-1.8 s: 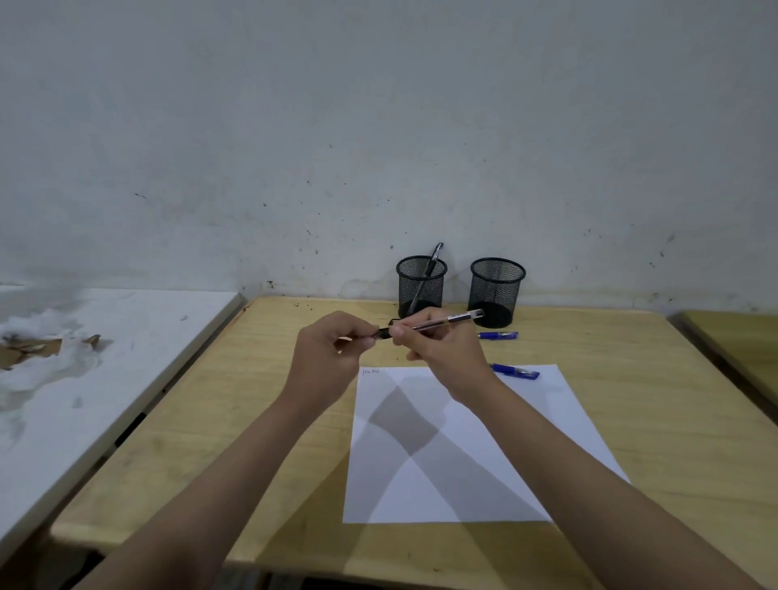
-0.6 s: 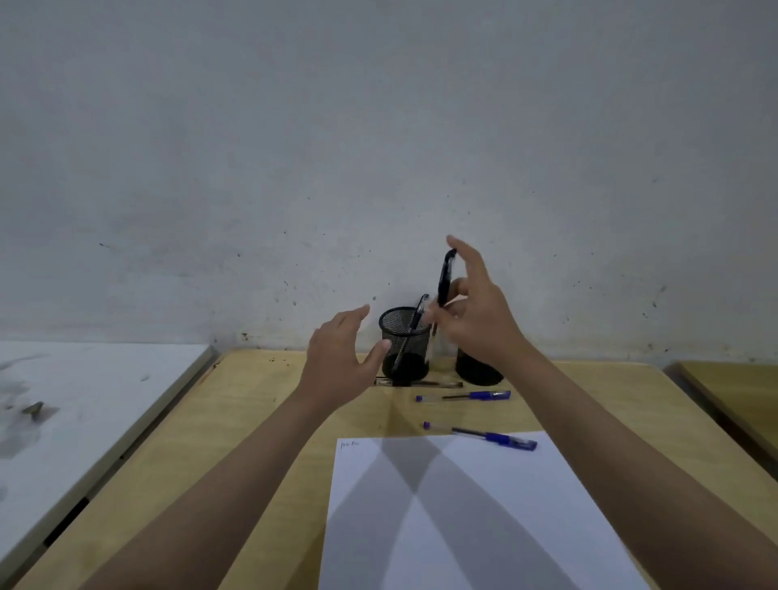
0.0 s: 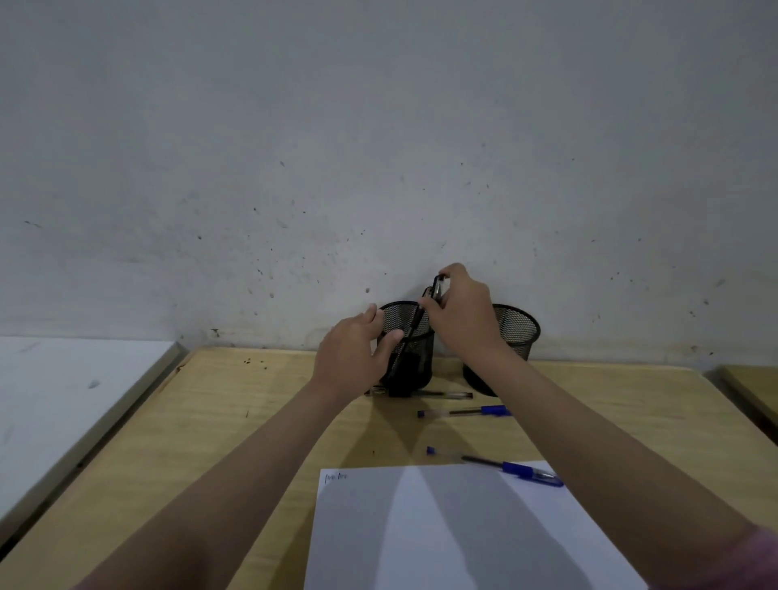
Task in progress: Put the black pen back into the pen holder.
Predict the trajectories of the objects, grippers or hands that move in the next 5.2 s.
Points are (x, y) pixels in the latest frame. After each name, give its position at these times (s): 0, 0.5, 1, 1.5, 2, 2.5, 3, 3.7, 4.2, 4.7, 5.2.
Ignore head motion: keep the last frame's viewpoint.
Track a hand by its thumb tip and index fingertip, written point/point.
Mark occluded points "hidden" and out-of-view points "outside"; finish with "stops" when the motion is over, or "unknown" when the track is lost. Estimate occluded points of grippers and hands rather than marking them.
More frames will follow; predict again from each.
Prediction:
black pen: (419, 316) (416, 332) stops
black pen: (421, 393) (421, 393) (408, 394) (401, 390) (397, 407) (431, 419) (519, 440) (461, 444) (420, 447) (415, 443) (409, 438)
black pen cap: hidden hidden hidden hidden hidden hidden (294, 413) (308, 457) (302, 470) stops
left hand: (401, 330)/(384, 317) (370, 372)/(356, 338) (322, 457)/(312, 407) (331, 449)/(310, 402) (359, 418)/(356, 403) (355, 440)/(356, 423) (289, 422)/(296, 419) (313, 456)/(312, 439) (329, 536)/(323, 466) (324, 551)/(326, 468) (327, 551)/(326, 467)
right hand: (422, 293)/(438, 277) (422, 349)/(421, 347) (423, 390)/(415, 383) (416, 385)/(410, 382) (427, 402)/(433, 387) (391, 408)/(384, 422) (457, 408)/(456, 415) (415, 430)/(410, 440) (370, 440)/(376, 455) (366, 450)/(377, 459) (363, 442)/(379, 452)

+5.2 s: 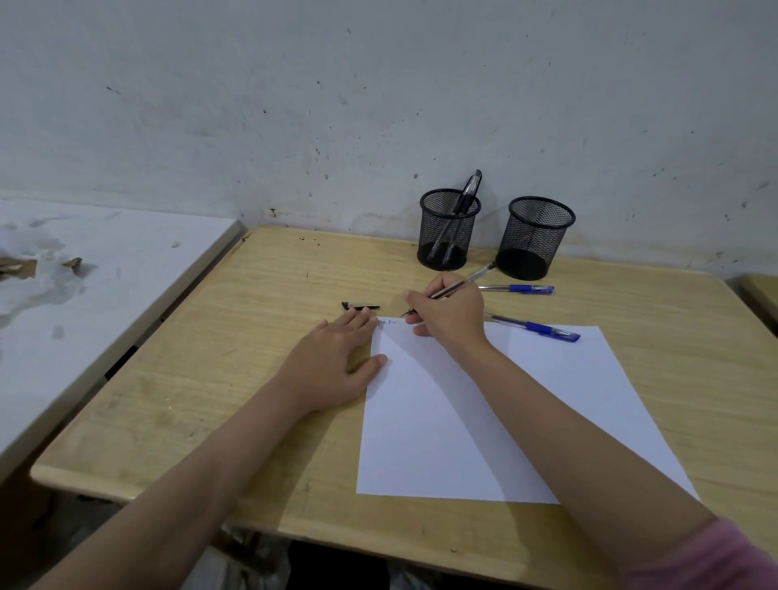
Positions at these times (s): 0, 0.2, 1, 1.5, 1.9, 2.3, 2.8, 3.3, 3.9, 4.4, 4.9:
black pen: (450, 290) (451, 292) (450, 292) (451, 293) (454, 292) (462, 292) (446, 282) (457, 276) (476, 258) (472, 227) (490, 161)
black pen cap: (360, 305) (360, 305) (360, 305) (360, 305) (360, 305) (360, 305) (365, 300) (395, 286) (417, 263) (433, 220) hidden
left hand: (382, 357)/(377, 312) (382, 358)/(378, 313) (383, 357)/(379, 314) (383, 357)/(379, 314) (384, 355)/(380, 313) (358, 325)/(352, 285) (355, 297)/(357, 289) (393, 292)/(397, 282) (407, 264)/(415, 258) (433, 220)/(434, 214) (455, 208)/(431, 196)
right hand: (410, 293)/(424, 298) (416, 299)/(430, 303) (417, 303)/(430, 304) (419, 304)/(433, 305) (423, 305)/(435, 306) (425, 284)/(434, 292) (415, 278)/(416, 278) (428, 275)/(425, 273) (447, 251)/(439, 261) (454, 229)/(453, 212) (498, 140)/(519, 100)

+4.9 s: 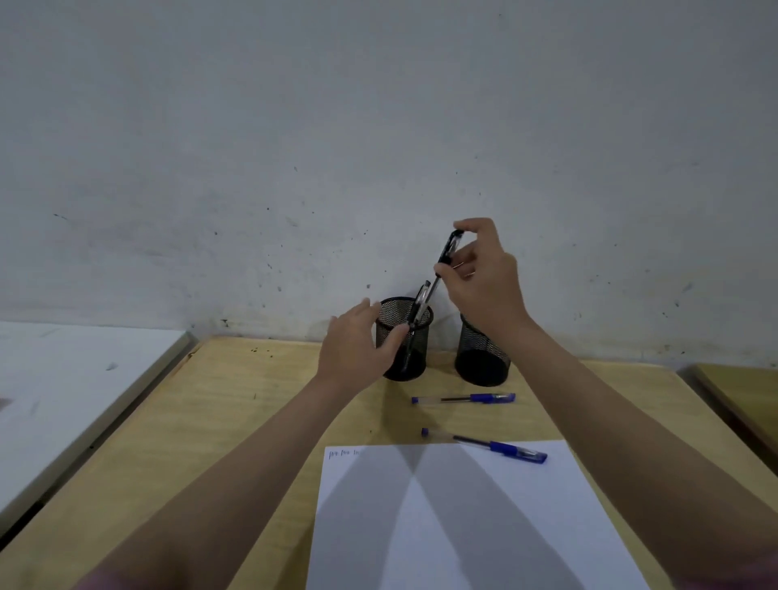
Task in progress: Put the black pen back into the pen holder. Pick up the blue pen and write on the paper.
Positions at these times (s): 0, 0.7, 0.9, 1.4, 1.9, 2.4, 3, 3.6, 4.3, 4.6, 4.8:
black pen: (435, 279) (414, 325) stops
blue pen: (484, 443) (484, 443) (484, 443) (476, 439) (459, 421) (457, 438) (443, 472) (490, 439) (443, 441) (426, 414) (423, 418)
blue pen cap: hidden hidden hidden hidden hidden (401, 483) (376, 459) (327, 425) (322, 429) stops
left hand: (405, 324)/(382, 310) (409, 324)/(380, 316) (405, 329)/(374, 296) (343, 485)/(337, 434) (342, 507)/(336, 442) (399, 488)/(403, 474) (366, 461)/(375, 458) (315, 421)/(324, 405) (347, 505)/(340, 449) stops
right hand: (439, 262)/(455, 227) (438, 302)/(439, 275) (447, 334)/(448, 326) (495, 438)/(490, 432) (457, 427)/(460, 431) (423, 447)/(418, 447) (398, 468)/(401, 472) (431, 435)/(428, 439) (395, 434)/(401, 439) (377, 418)/(396, 426) (384, 429)/(396, 432)

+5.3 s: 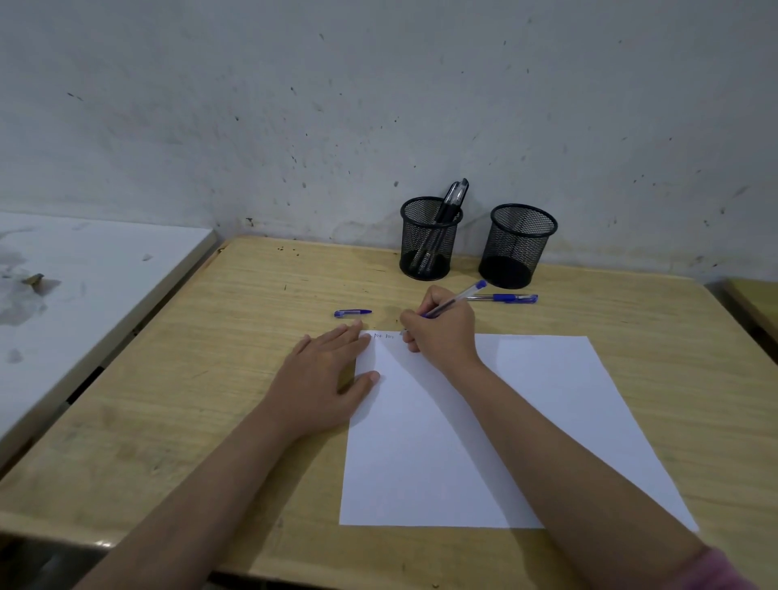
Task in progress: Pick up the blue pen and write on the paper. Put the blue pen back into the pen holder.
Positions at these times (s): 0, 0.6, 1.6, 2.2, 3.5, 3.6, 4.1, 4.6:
blue pen: (446, 304) (445, 305) (474, 303) (459, 307) (534, 270) (533, 263) (559, 251) (619, 160)
blue pen cap: (353, 313) (353, 313) (359, 312) (369, 293) (437, 285) (441, 281) (483, 248) hidden
left hand: (373, 373)/(370, 329) (373, 373)/(370, 329) (363, 346)/(360, 317) (361, 297)/(369, 290) (413, 290)/(429, 284) (428, 282)/(441, 277) (493, 242)/(491, 231) (529, 230)/(501, 205)
right hand: (409, 316)/(423, 318) (411, 315)/(423, 318) (420, 296)/(433, 303) (415, 305)/(423, 299) (463, 266)/(465, 268) (470, 259)/(461, 274) (512, 253)/(512, 241) (606, 160)/(653, 97)

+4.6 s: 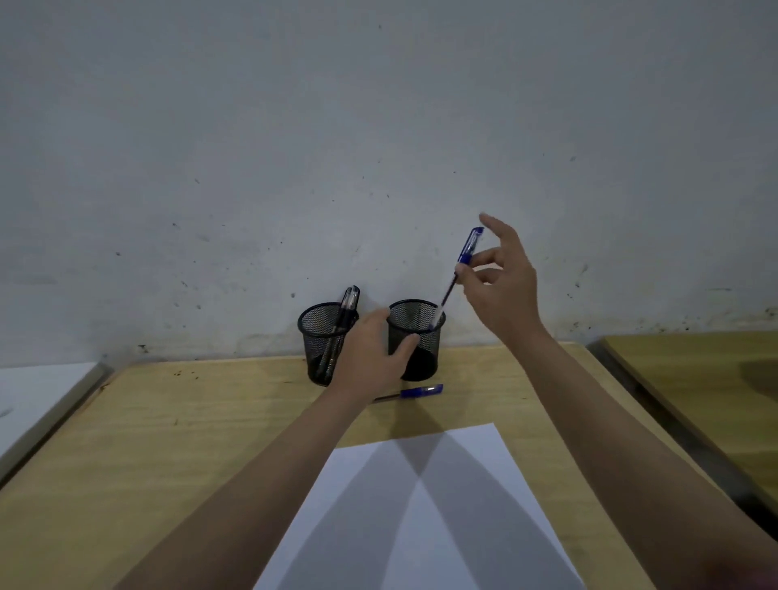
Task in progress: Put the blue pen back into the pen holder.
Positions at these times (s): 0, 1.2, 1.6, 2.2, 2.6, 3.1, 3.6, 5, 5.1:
blue pen: (457, 276) (422, 327) stops
blue pen: (400, 394) (390, 398) (391, 400) (347, 394) (368, 411) (428, 377) (410, 409) (362, 416) (363, 417)
blue pen cap: hidden hidden hidden hidden (309, 447) (207, 440) (239, 457) (227, 470) (227, 470)
left hand: (414, 331)/(388, 307) (320, 460)/(299, 429) (270, 538)/(251, 453) (325, 464)/(312, 426) (299, 455)/(310, 428) (193, 449)/(200, 433) (229, 457)/(222, 426) (302, 533)/(285, 460) (299, 540)/(282, 462)
right hand: (462, 266)/(482, 216) (419, 389)/(406, 373) (417, 395)/(409, 390) (332, 412)/(336, 410) (334, 421)/(334, 433) (388, 374)/(383, 378) (370, 407)/(367, 411) (328, 428)/(339, 435) (328, 428)/(339, 434)

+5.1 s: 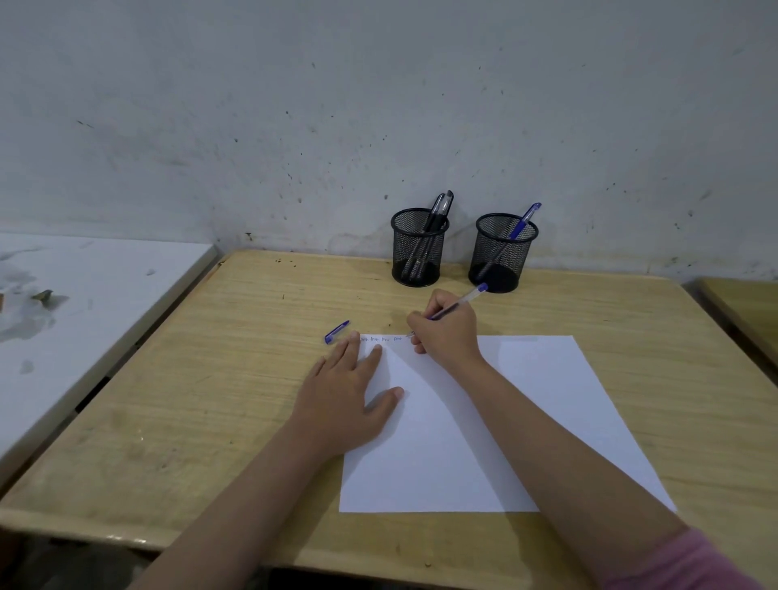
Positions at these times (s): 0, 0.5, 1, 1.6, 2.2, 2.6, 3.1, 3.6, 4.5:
blue pen: (451, 309) (450, 305) (451, 306) (454, 306) (454, 304) (450, 294) (468, 284) (455, 269) (557, 177)
blue pen cap: (337, 331) (337, 331) (337, 331) (337, 331) (342, 327) (372, 310) (407, 304) (400, 289) hidden
left hand: (398, 390)/(376, 337) (398, 389)/(378, 337) (398, 389)/(377, 339) (394, 383)/(376, 345) (338, 333)/(338, 337) (365, 313)/(372, 308) (395, 308)/(409, 298) (387, 292)/(402, 286) (522, 240)/(498, 233)
right hand: (416, 316)/(429, 320) (413, 319)/(426, 321) (419, 320)/(431, 321) (425, 321)/(437, 320) (416, 290)/(427, 296) (429, 292)/(420, 292) (440, 288)/(430, 288) (428, 274)/(434, 300) (561, 160)/(590, 112)

